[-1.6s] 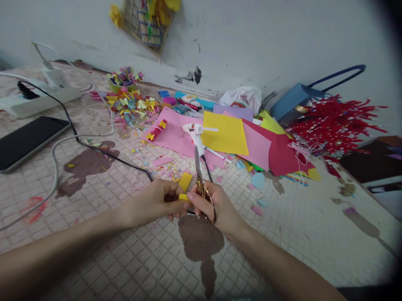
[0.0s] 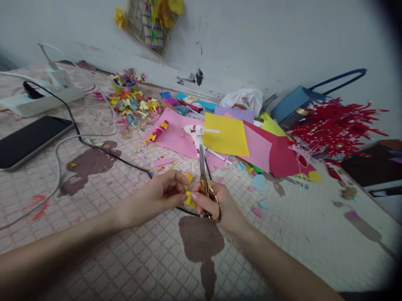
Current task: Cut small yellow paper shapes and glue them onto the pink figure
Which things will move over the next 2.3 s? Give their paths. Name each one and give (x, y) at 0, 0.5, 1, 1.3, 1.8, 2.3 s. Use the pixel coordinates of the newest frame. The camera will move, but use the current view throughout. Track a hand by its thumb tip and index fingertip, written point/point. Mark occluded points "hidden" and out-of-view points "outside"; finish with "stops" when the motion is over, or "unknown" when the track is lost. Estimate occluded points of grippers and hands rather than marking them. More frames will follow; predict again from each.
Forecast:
gold-handled scissors: (204, 182) (202, 182) (194, 191) (193, 192) (194, 193) (200, 184)
small yellow paper piece: (188, 197) (183, 186) (177, 173) (175, 172) (176, 171) (180, 180)
left hand: (188, 197)/(189, 190) (186, 186)/(182, 190) (179, 171)/(174, 176) (178, 170)/(172, 174) (178, 169)/(172, 173) (183, 178)/(178, 184)
right hand: (191, 193)/(193, 198) (197, 187)/(196, 200) (187, 199)/(197, 212) (186, 202)/(197, 211) (186, 203)/(201, 212) (190, 193)/(195, 200)

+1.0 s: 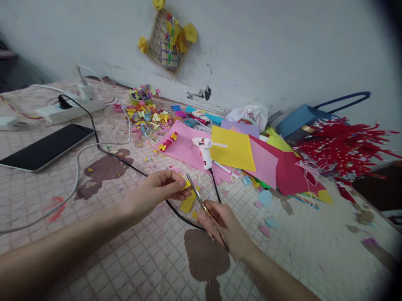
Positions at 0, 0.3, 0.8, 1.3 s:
gold-handled scissors: (202, 203) (201, 205) (202, 205) (209, 197)
small yellow paper piece: (187, 184) (185, 183) (186, 182) (189, 192)
left hand: (189, 183)/(184, 187) (188, 181)/(182, 185) (188, 181)/(182, 184) (192, 190)/(187, 195)
right hand: (196, 212)/(205, 225) (194, 214)/(204, 225) (194, 215)/(208, 226) (198, 206)/(202, 213)

